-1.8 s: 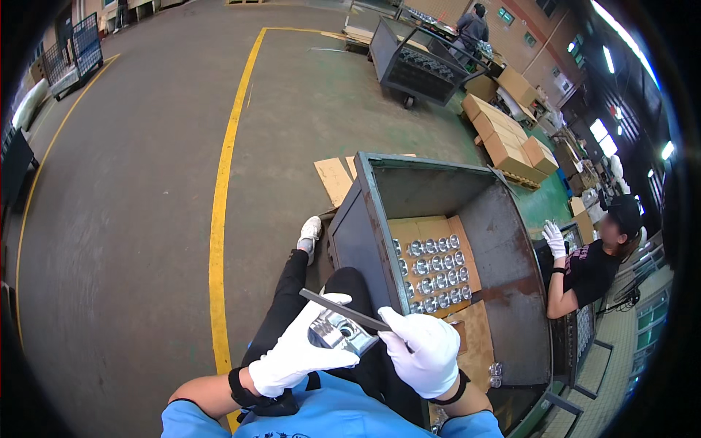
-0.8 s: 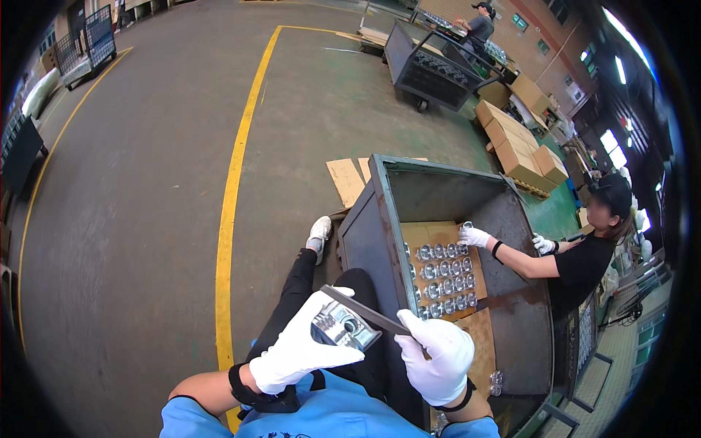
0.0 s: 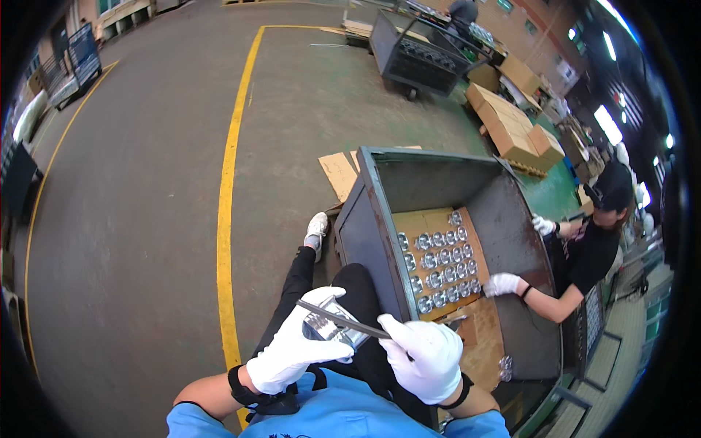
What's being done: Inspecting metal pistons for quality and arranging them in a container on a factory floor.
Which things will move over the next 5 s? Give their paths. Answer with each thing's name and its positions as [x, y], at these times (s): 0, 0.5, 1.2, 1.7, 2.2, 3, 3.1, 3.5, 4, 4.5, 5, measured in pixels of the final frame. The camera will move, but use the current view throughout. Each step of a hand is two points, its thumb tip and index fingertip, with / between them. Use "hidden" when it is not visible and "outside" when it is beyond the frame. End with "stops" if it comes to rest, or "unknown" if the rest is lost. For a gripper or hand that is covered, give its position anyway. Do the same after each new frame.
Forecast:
silver metal piston: [334, 326] [346, 313] [334, 304] [329, 310] [335, 320] [336, 310] [343, 308] [396, 292] [376, 222] [357, 231] [364, 227]
flat metal file: [343, 320] [493, 301] [460, 328] [443, 341] stops
left hand: [348, 350]/[340, 294] [353, 330]/[343, 275] [342, 330]/[327, 288] [342, 348]/[324, 282] [310, 339]/[329, 299] [322, 324]/[328, 277] [329, 328]/[330, 277] [383, 325]/[380, 272] [307, 308]/[312, 311] [301, 314]/[305, 314] [316, 310]/[317, 312]
right hand: [388, 341]/[383, 320] [485, 323]/[483, 320] [437, 304]/[441, 288] [352, 333]/[353, 315] [351, 346]/[371, 309] [354, 349]/[369, 305] [353, 347]/[364, 310] [403, 316]/[415, 311] [369, 228]/[378, 234] [354, 236]/[363, 240] [450, 344]/[449, 355]

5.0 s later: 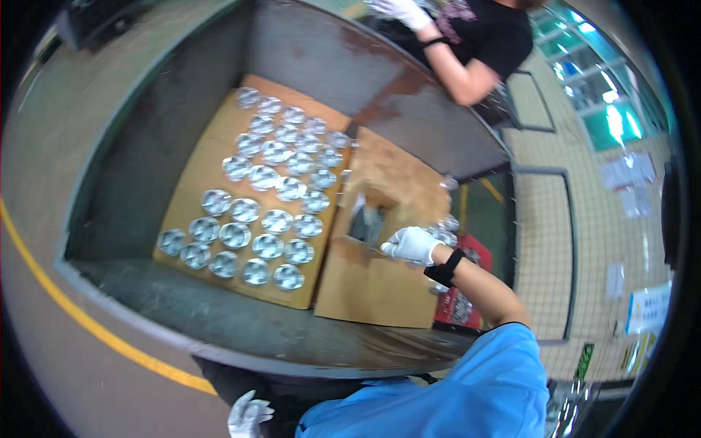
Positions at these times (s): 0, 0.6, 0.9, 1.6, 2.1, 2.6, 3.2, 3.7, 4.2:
silver metal piston: hidden [417, 261] [399, 289] outside outside outside outside outside outside
left hand: [254, 407]/[255, 393] [285, 423]/[279, 409] [301, 430]/[289, 411] outside outside outside/[261, 429] outside outside outside
right hand: [383, 250]/[393, 254] [412, 266]/[411, 264] [391, 288]/[393, 291] outside outside outside outside outside outside

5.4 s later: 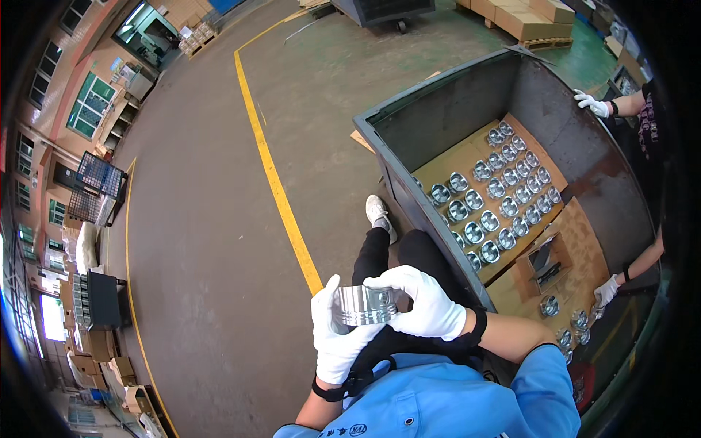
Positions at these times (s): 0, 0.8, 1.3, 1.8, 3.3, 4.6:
silver metal piston: [365, 306] [360, 314] [365, 312] [377, 302] [384, 320] [389, 314]
left hand: [383, 320]/[339, 282] [368, 325]/[348, 300] [374, 327]/[325, 290] [370, 322]/[359, 279] [364, 333]/[371, 302] [359, 316]/[387, 304]
right hand: [388, 314]/[376, 284] [382, 322]/[363, 279] [384, 319]/[373, 287] [392, 313]/[387, 295] [386, 337]/[384, 298] [381, 333]/[388, 275]

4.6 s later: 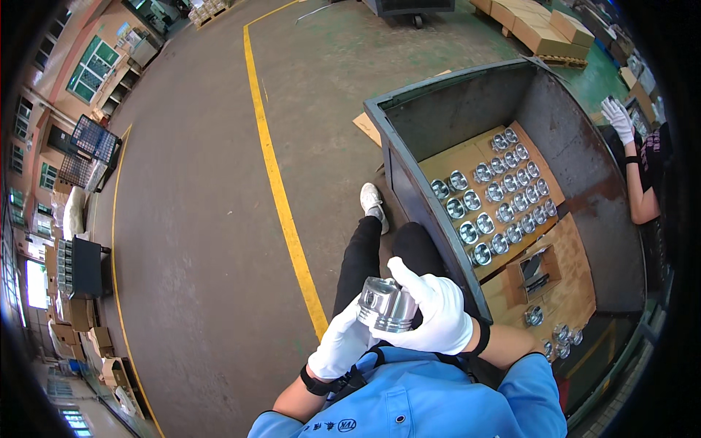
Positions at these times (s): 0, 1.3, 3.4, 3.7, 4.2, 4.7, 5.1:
silver metal piston: [387, 306] [349, 317] [293, 295] [294, 284] [298, 292] [263, 311] [281, 301]
left hand: [355, 305]/[384, 294] [312, 333]/[365, 288] [260, 294]/[297, 264] [260, 282]/[286, 255] [264, 291]/[290, 251] [248, 308]/[256, 292] [254, 311]/[268, 277]
right hand: [377, 324]/[392, 265] [385, 352]/[385, 296] unknown

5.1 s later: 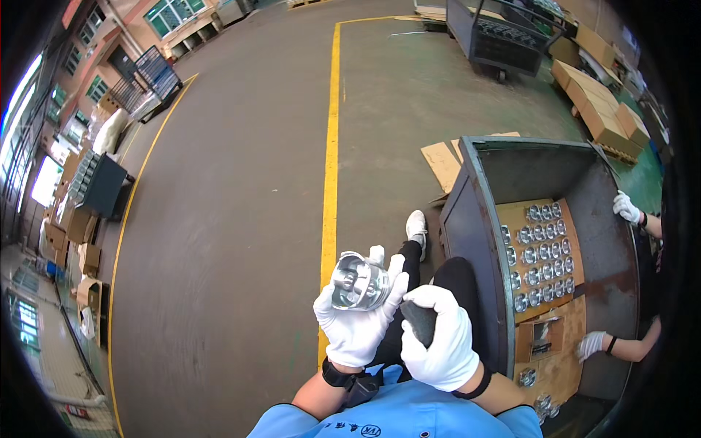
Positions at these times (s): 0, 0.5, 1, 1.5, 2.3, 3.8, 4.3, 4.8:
silver metal piston: [359, 284] [359, 299] [367, 291] [361, 274] [369, 262] [354, 257] stops
dark gray abrasive pad: [418, 321] [397, 322] [397, 328] [398, 293] [400, 282] [377, 283] stops
left hand: [330, 285]/[352, 258] [323, 312]/[351, 267] [362, 311]/[347, 267] [345, 270]/[344, 248] [355, 257]/[356, 243] [332, 262]/[337, 243] [349, 261]/[331, 244] [354, 262]/[333, 243]
right hand: [407, 323]/[420, 293] [380, 326]/[383, 309] [385, 327]/[375, 307] [389, 310]/[383, 294] [399, 273]/[395, 270] [382, 277]/[385, 289] [375, 285]/[364, 280] [387, 284]/[376, 281]

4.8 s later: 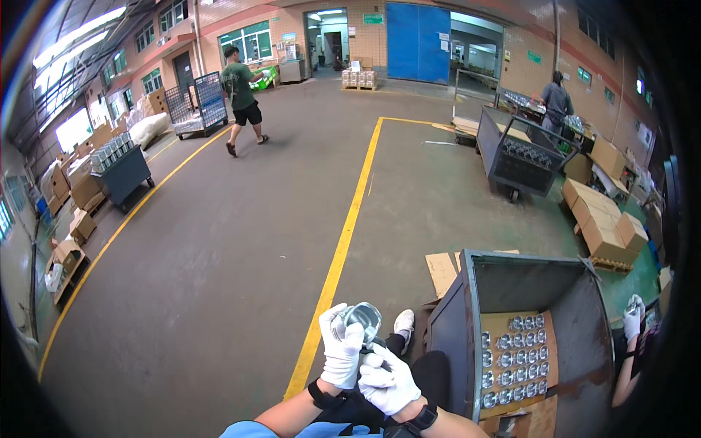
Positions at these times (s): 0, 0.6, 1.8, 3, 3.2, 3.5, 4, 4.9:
silver metal piston: [358, 324] [335, 323] [421, 362] [405, 375] [411, 375] [434, 387] [494, 312] [465, 319]
dark gray abrasive pad: [371, 349] [464, 323] [542, 431] [508, 429] stops
left hand: [358, 325]/[342, 307] [306, 302]/[354, 306] [404, 337]/[437, 350] [384, 340]/[430, 362] [388, 337]/[429, 363] [420, 355]/[434, 396] [387, 369]/[384, 375] [380, 357]/[378, 370]
right hand: [380, 349]/[371, 344] [461, 320]/[460, 306] [542, 435]/outside [541, 422]/[551, 413] [542, 381]/[548, 371] [436, 413]/[438, 404] [485, 322]/[490, 327] [497, 371]/[497, 370]

